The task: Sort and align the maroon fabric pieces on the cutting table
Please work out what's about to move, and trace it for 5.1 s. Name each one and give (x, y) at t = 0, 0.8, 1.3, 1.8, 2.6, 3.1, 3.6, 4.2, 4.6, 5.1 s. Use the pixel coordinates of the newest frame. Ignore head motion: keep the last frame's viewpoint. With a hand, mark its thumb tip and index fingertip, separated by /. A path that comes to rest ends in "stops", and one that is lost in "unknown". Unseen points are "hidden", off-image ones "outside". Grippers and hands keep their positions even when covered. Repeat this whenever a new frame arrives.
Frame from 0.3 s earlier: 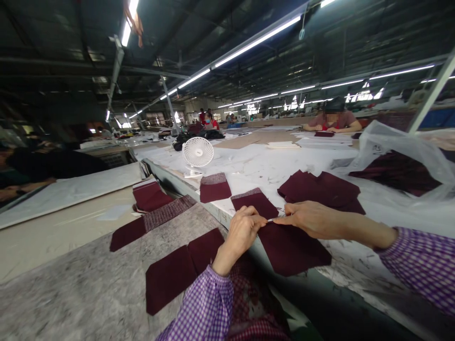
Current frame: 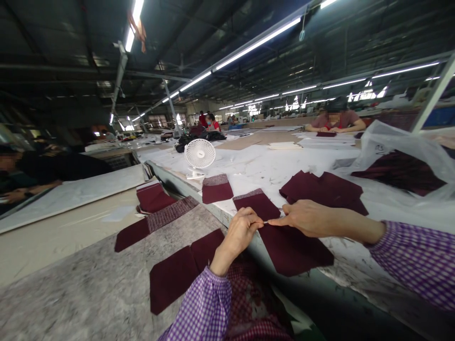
maroon fabric piece: (294, 250) (294, 248) (319, 197) (317, 202) (320, 190) stops
maroon fabric piece: (256, 203) (256, 203) (258, 201) (257, 204) (235, 198) (244, 201) (292, 134) (262, 221) (270, 244) (296, 245)
left hand: (264, 222)/(267, 226) (254, 219)/(257, 215) (262, 219)/(264, 218) (251, 210)/(255, 211) (224, 191)/(221, 194) (251, 220)/(254, 219) (247, 215)/(249, 211) (242, 199)/(246, 201) (274, 228)/(271, 223) (276, 218)/(282, 218)
right hand: (297, 218)/(268, 223) (280, 220)/(258, 220) (318, 177)/(314, 178) (289, 186)/(287, 190) (252, 201)/(247, 188) (255, 193)/(248, 197) (296, 131)/(292, 142) (285, 237)/(262, 224) (287, 230)/(267, 210) (295, 219)/(287, 215)

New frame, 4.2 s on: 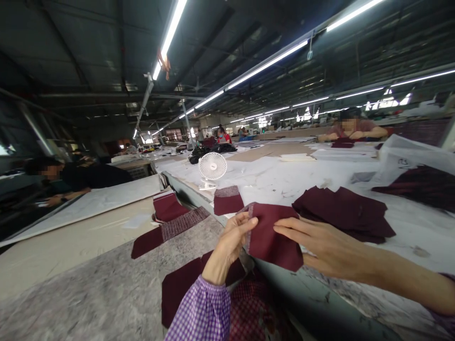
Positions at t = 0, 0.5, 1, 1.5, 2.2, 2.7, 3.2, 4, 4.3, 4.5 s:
maroon fabric piece: (274, 236) (283, 260) (312, 264) (310, 265) (310, 266) (312, 264) (306, 264) (305, 266) (303, 258) (302, 265)
left hand: (254, 213)/(257, 215) (286, 244)/(284, 239) (290, 234)/(297, 235) (289, 232)/(296, 234) (290, 233)/(297, 237) (290, 234)/(294, 236) (277, 236)/(279, 239) (267, 236)/(271, 242) stops
right hand: (299, 254)/(275, 239) (300, 247)/(279, 225) (310, 236)/(301, 231) (303, 226)/(299, 229) (308, 230)/(300, 233) (301, 229)/(295, 234) (306, 232)/(291, 237) (304, 236)/(276, 238) (309, 224)/(287, 225) (290, 235)/(274, 235)

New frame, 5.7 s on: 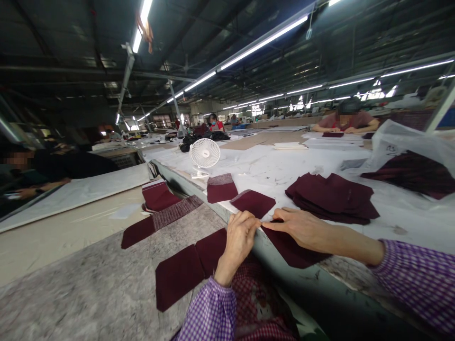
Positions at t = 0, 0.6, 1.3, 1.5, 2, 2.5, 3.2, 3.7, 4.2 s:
maroon fabric piece: (296, 247) (300, 221) (332, 189) stops
maroon fabric piece: (253, 204) (255, 197) (295, 254) (292, 253) (291, 239) (292, 238) (293, 239) (293, 239) (289, 237)
left hand: (256, 222)/(260, 228) (258, 210)/(260, 210) (288, 237)/(283, 241) (284, 224)/(278, 219) (279, 216)/(282, 210) (280, 214)/(289, 210) (275, 212)/(287, 213) (276, 212)/(287, 213) (265, 214)/(270, 217)
right hand: (285, 227)/(262, 226) (289, 202)/(293, 206) unknown

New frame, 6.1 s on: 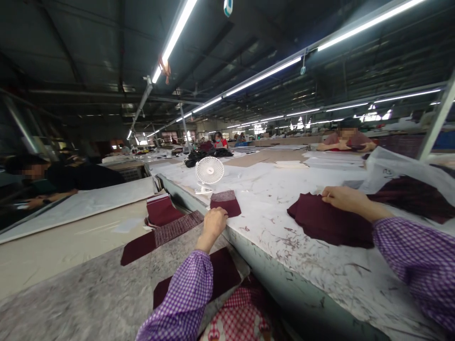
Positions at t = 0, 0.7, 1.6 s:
maroon fabric piece with gray strip: (225, 203) (241, 217) hidden
stack of maroon fabric pieces with gray strip: hidden (250, 228) (239, 221)
left hand: (226, 215)/(228, 216) (235, 224)/(237, 227) unknown
right hand: (322, 201)/(325, 200) (269, 214)/(263, 211) (254, 223)/(248, 218)

